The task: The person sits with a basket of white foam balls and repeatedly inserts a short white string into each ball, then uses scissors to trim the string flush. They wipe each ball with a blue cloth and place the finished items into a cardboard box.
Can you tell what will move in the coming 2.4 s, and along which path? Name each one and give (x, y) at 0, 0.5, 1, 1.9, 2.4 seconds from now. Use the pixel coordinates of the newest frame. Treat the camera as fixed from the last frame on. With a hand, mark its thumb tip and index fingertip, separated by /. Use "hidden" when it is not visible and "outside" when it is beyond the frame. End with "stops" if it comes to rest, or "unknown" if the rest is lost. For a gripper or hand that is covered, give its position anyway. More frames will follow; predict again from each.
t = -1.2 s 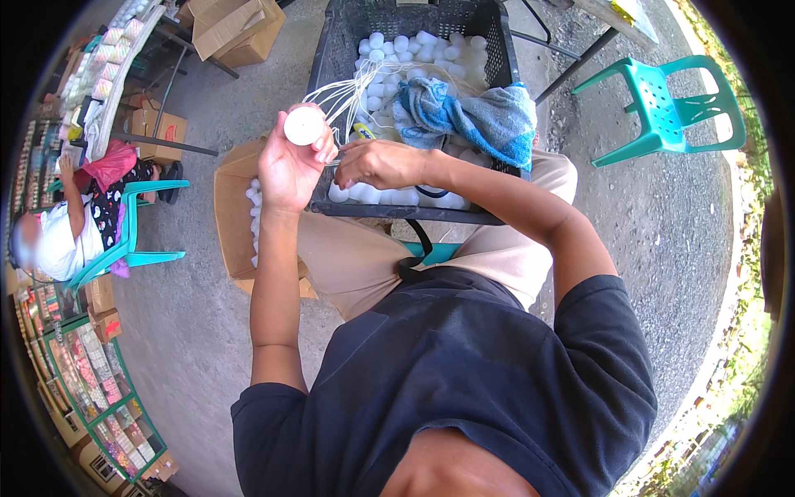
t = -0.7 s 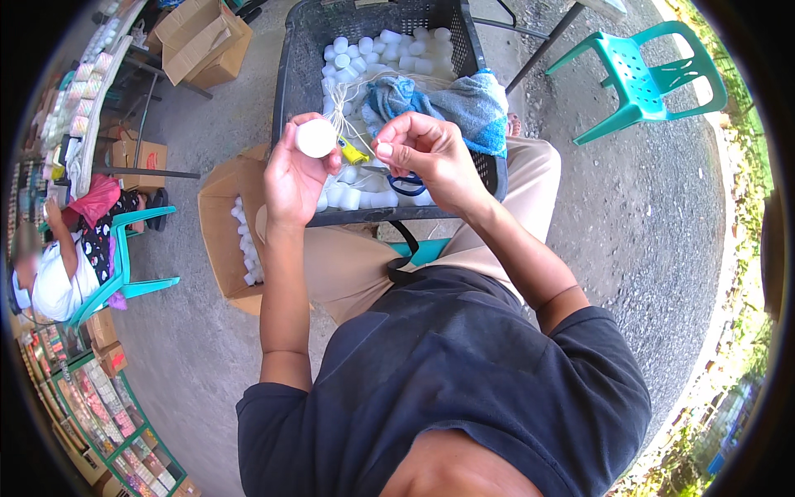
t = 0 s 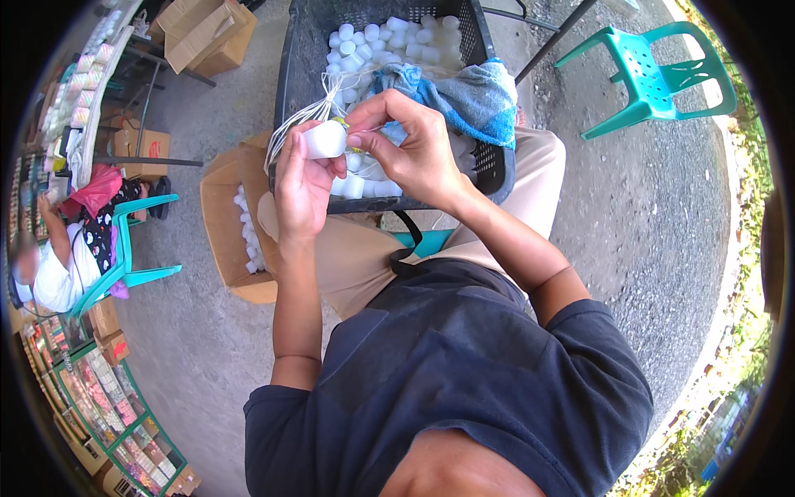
white cylindrical candle piece: (324, 140) (324, 141) (309, 157) (303, 149) (332, 148)
short white string: (355, 133) (348, 138) (331, 152) (330, 148) (318, 140)
left hand: (289, 134)/(322, 122) (298, 138)/(321, 128) (281, 157)/(306, 141) (279, 148)/(301, 127) (333, 155)/(324, 131)
right hand: (358, 135)/(359, 124) (351, 149)/(355, 142) (345, 148)/(337, 144) (337, 158)/(343, 148) (347, 167)/(343, 130)

